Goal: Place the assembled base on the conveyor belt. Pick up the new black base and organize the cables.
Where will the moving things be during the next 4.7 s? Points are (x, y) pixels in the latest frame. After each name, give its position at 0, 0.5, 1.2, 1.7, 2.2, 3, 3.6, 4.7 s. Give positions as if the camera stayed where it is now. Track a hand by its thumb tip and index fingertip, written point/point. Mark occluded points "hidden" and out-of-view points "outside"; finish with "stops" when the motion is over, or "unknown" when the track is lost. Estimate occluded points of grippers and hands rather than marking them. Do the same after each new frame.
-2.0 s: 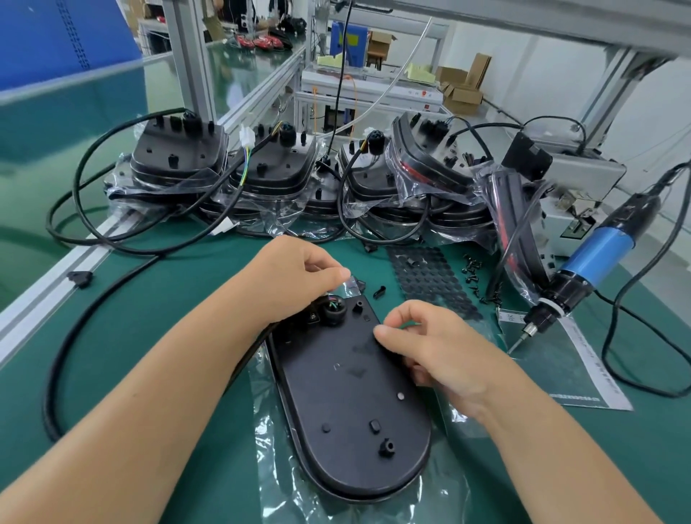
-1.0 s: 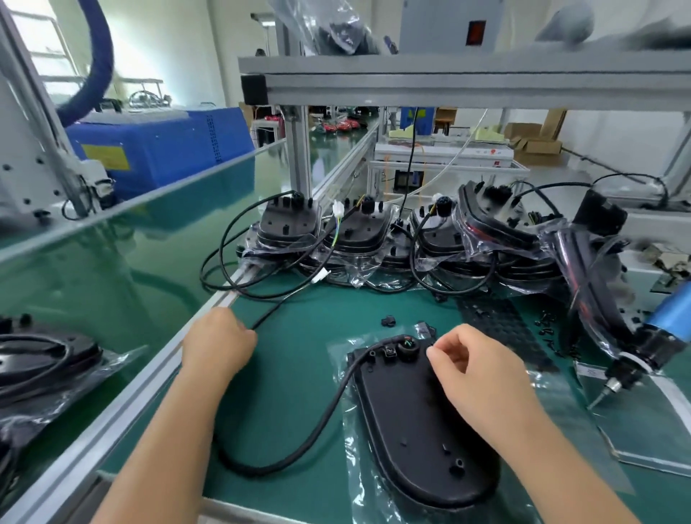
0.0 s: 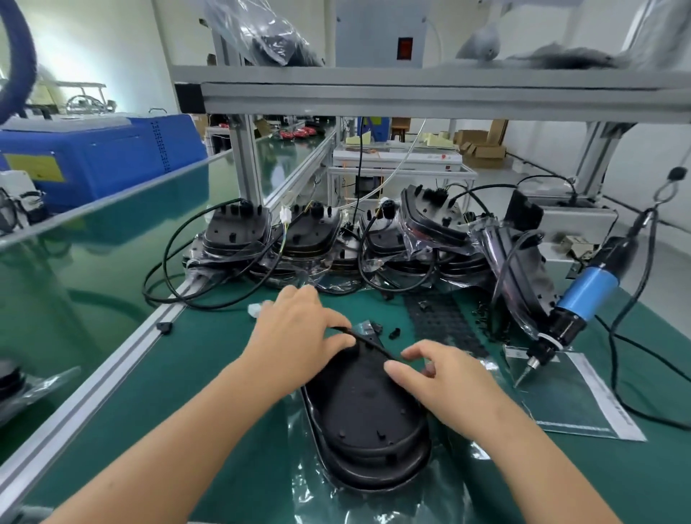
black oval base with cable: (365, 408) (338, 399) (50, 352) outside outside hidden hidden hidden
left hand: (354, 332)/(352, 318) (315, 346)/(281, 331) (43, 348)/outside outside outside (195, 242)/(187, 260) (230, 222)/(205, 244) (224, 234)/(230, 257)
right hand: (383, 360)/(396, 357) (365, 348)/(374, 348) (123, 311)/(123, 324) outside outside (325, 311)/(314, 320) (321, 312)/(314, 322) (347, 269)/(345, 285)

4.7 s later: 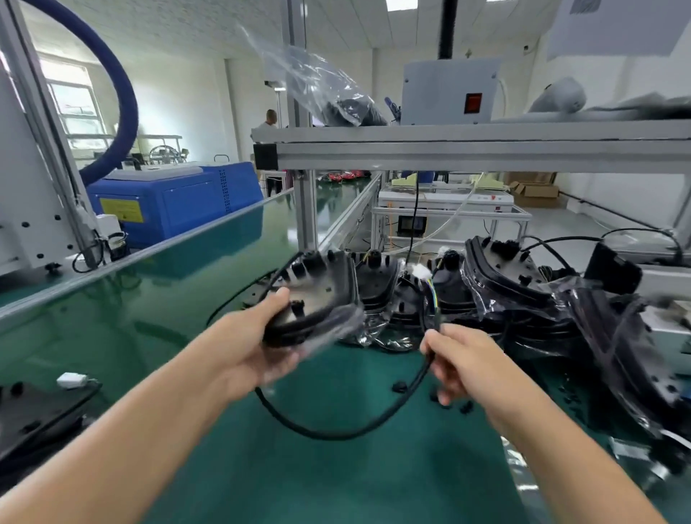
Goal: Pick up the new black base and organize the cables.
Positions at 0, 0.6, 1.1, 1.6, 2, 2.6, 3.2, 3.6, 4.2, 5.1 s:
black oval base with cable: (311, 297) (462, 497) stops
small black cable clamp: hidden hidden (412, 394) hidden hidden hidden (431, 404) (435, 402) (440, 399) (434, 396)
left hand: (295, 292)/(298, 316) (451, 488)/(446, 497) (397, 360)/(407, 362) (416, 389)/(412, 383) (421, 383)/(405, 386) (404, 350)/(415, 348) (427, 399)/(437, 393) (435, 399)/(449, 390) (429, 393)/(443, 388) (423, 388)/(435, 383)
right hand: (422, 336)/(421, 357) (552, 471)/outside (545, 470)/(569, 508) (533, 459)/(562, 459) (525, 396)/(535, 400) (506, 409)/(493, 398) (443, 412)/(435, 401) (446, 406)/(444, 403) stops

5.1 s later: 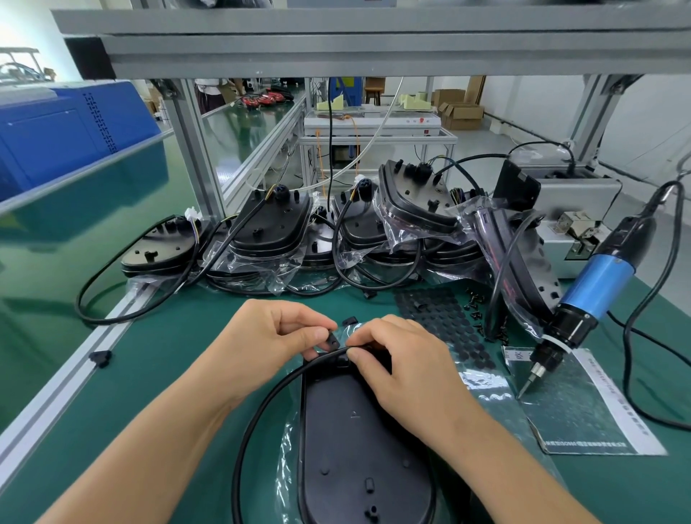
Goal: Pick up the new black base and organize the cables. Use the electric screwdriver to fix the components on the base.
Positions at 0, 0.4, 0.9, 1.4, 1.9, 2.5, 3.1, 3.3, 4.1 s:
small black cable clamp: (333, 341) (333, 342) (337, 342) (337, 353) (340, 354) (340, 353) (344, 351) (341, 366) (341, 366)
left hand: (324, 334)/(335, 327) (321, 348)/(342, 329) (325, 346)/(341, 331) (334, 344)/(352, 337) (336, 335)/(348, 338) (331, 360)/(348, 340) (337, 355)/(347, 349) (345, 316)/(353, 307) (480, 325)/(497, 332)
right hand: (349, 349)/(347, 349) (348, 352)/(347, 349) (348, 352)/(347, 349) (349, 350)/(347, 347) (354, 347)/(350, 346) (354, 348)/(352, 348) (356, 350)/(347, 347) (402, 327)/(389, 321) (627, 287)/(623, 302)

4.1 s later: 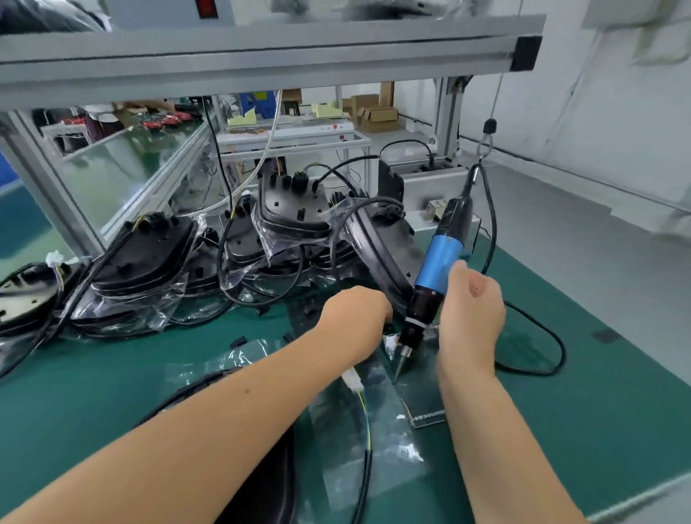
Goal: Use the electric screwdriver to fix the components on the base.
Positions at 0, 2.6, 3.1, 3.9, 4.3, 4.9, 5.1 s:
blue and black electric screwdriver: (439, 265) hidden hidden (166, 250) (74, 274) (61, 270) (51, 278)
small black cable clamp: (187, 398) (187, 398) (200, 391) (207, 401) (198, 403) (206, 401) (205, 401)
left hand: (363, 319)/(382, 322) (179, 352)/(189, 333) (212, 372)/(209, 380) (214, 379)/(210, 395) (218, 374)/(193, 404) (218, 374)/(217, 389) (207, 378)/(224, 386)

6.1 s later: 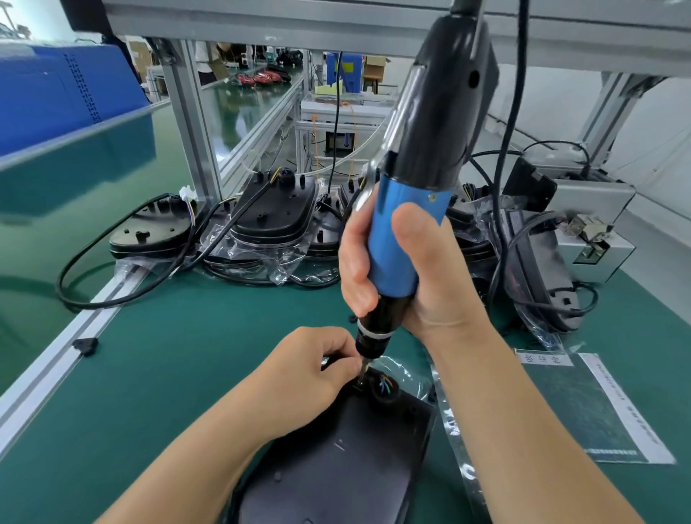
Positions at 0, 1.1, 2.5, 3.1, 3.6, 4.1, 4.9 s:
blue and black electric screwdriver: (406, 236) (641, 263) (620, 301) stops
small black cable clamp: (360, 385) hidden (307, 366) stops
clear sheet of black round stickers: (463, 382) (463, 382) (503, 406) (501, 406) (476, 399) stops
black round sticker: hidden hidden (470, 346) (471, 347) (437, 367) (364, 409) (361, 411)
left hand: (359, 357)/(364, 366) (416, 336)/(414, 341) (464, 351)/(476, 296) (463, 349)/(466, 297) (383, 295)/(396, 275) (303, 329)/(321, 320) (304, 332)/(321, 326)
right hand: (380, 205)/(341, 219) (629, 221)/(610, 247) (468, 349)/(471, 345) (474, 346)/(478, 349) (428, 362)/(451, 388) (365, 402)/(363, 417) (362, 411)/(364, 421)

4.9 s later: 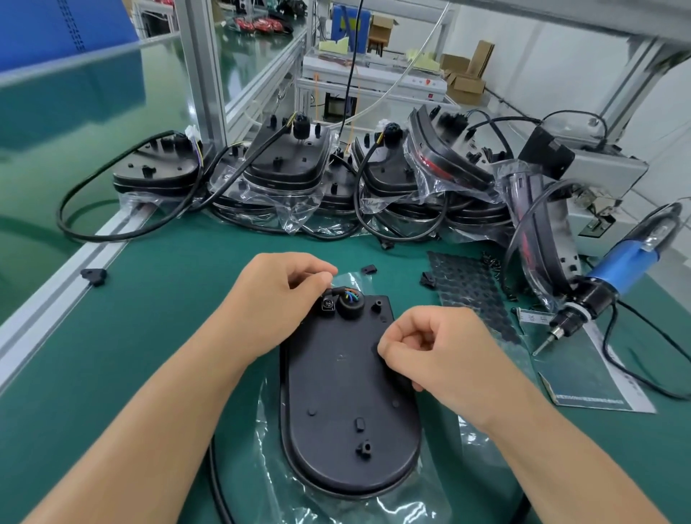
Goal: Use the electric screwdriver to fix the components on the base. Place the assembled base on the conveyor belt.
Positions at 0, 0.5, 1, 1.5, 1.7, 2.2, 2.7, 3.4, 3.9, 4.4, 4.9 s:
black oval base with cable: (349, 392) (349, 392) (349, 392) (355, 392) (355, 393) (348, 374) (142, 355) outside outside outside outside
small black cable clamp: (327, 306) (327, 306) (327, 306) (335, 312) (336, 304) (339, 286) (91, 262) hidden hidden hidden hidden
left hand: (324, 274)/(341, 269) (323, 275)/(337, 273) (297, 304)/(301, 285) (307, 281)/(308, 297) (365, 319)/(298, 280) (333, 242)/(315, 297) (49, 222)/(79, 258) outside outside outside (122, 155)/(86, 188)
right hand: (380, 350)/(384, 358) (374, 334)/(397, 329) (511, 369)/(547, 390) (407, 227)/(415, 233) (307, 241)/(322, 240) (344, 252)/(334, 262) (233, 243)/(216, 257) (192, 308)/(192, 326) (192, 304)/(192, 320) (194, 307)/(193, 325) (207, 285)/(207, 306)

